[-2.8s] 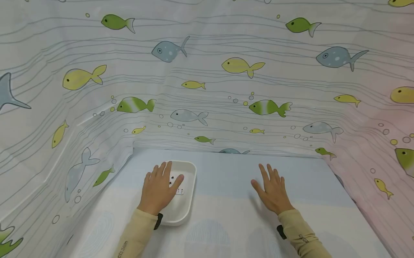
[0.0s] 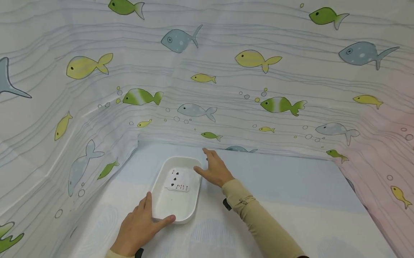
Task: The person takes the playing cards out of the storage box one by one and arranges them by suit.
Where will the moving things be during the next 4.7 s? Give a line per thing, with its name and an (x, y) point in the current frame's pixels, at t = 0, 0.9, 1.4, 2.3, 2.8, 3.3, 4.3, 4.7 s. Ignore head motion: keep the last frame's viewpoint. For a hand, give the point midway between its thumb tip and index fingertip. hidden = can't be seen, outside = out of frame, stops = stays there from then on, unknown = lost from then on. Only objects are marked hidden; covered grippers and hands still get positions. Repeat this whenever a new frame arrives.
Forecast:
three of spades playing card: (175, 179) (175, 179) (174, 178) (174, 178) (173, 176) (174, 176) (206, 171) (216, 182)
right hand: (195, 159) (172, 169) (168, 176) (168, 177) (166, 176) (168, 176) (201, 171) (211, 182)

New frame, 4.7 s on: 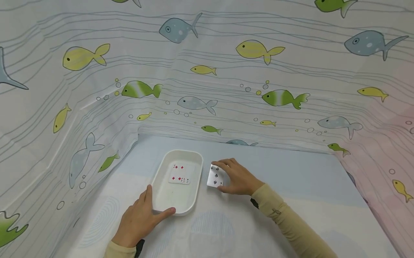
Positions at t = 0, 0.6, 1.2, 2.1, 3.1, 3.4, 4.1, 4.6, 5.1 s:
three of spades playing card: (216, 176) (218, 185) stops
right hand: (211, 176) (212, 185) (213, 186) (191, 161) (173, 164) (170, 168) (170, 172) stops

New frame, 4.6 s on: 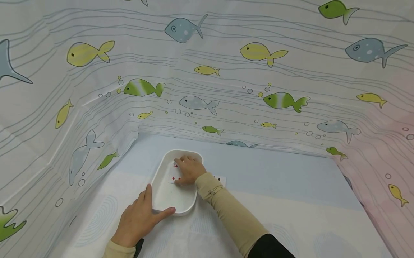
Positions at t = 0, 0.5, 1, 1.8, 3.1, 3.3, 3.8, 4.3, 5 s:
four of diamonds playing card: (178, 173) (178, 173) (177, 173) (175, 169) (208, 162) (215, 166) (233, 169) (237, 180) (237, 188)
right hand: (171, 171) (172, 172) (171, 173) (168, 168) (202, 161) (209, 164) (227, 168) (231, 178) (230, 188)

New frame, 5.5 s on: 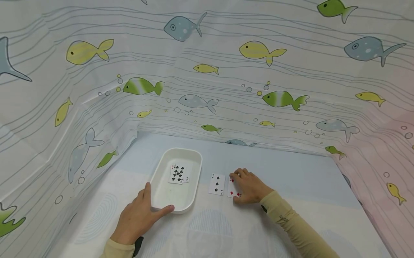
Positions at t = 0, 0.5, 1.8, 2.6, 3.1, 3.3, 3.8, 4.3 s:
right hand: (229, 188) (226, 182) (186, 157) (173, 171) stops

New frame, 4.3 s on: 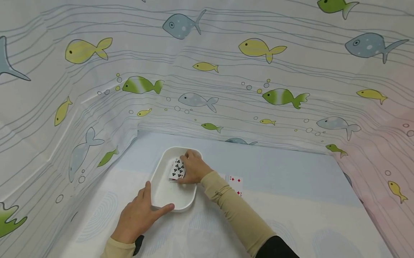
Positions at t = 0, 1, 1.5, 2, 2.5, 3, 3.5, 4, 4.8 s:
nine of clubs playing card: (178, 169) (180, 165) (195, 164) (212, 168) (232, 171) (249, 175) (254, 183) (254, 188) (254, 189)
right hand: (174, 170) (177, 166) (192, 165) (210, 169) (229, 171) (247, 176) (252, 185) (251, 189) (241, 176)

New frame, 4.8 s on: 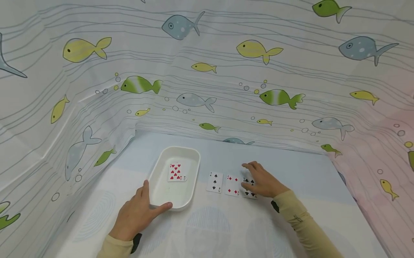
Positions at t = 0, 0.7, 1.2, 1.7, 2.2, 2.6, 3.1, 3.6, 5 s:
right hand: (239, 175) (213, 160) (190, 158) (177, 163) (169, 169) (168, 174) (169, 173) (169, 173) (169, 166)

